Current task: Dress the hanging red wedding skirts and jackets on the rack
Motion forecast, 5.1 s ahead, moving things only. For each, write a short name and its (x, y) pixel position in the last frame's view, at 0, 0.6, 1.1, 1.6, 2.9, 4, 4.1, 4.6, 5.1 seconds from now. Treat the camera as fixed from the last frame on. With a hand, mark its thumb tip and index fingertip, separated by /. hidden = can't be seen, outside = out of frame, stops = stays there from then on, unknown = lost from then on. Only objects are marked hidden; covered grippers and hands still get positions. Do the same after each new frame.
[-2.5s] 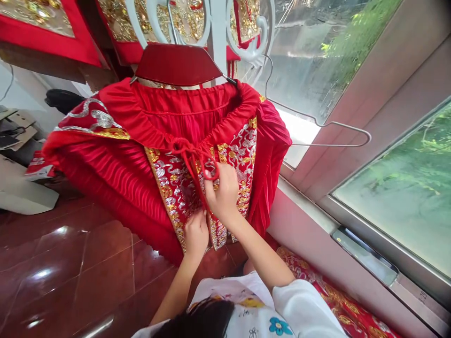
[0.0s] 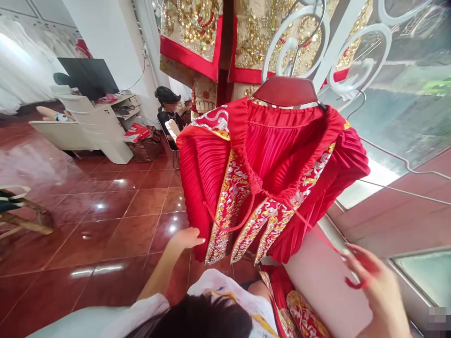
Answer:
red pleated embroidered skirt: (264, 178) (257, 171) (254, 170) (253, 169) (250, 170) (252, 169) stops
right hand: (352, 250)/(352, 250) (297, 189)/(304, 175) (256, 209)/(257, 200) (296, 204)/(291, 196) (249, 202)/(244, 203) (244, 205)/(243, 217) (245, 204)/(244, 217) (251, 205)/(245, 215) (255, 209)/(248, 217)

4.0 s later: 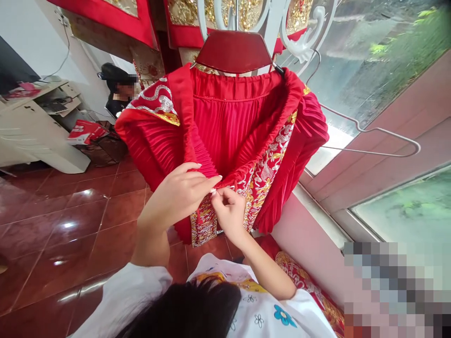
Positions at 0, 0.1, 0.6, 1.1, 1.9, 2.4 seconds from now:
left hand: (208, 187)/(220, 180) (210, 186)/(223, 177) (216, 182)/(215, 187) (220, 190)/(219, 193) (242, 177)/(219, 178) (231, 164)/(219, 172)
right hand: (214, 194)/(216, 206) (214, 193)/(216, 206) (218, 194)/(215, 205) (222, 197)/(218, 207) (227, 187)/(226, 199) (225, 191)/(227, 203)

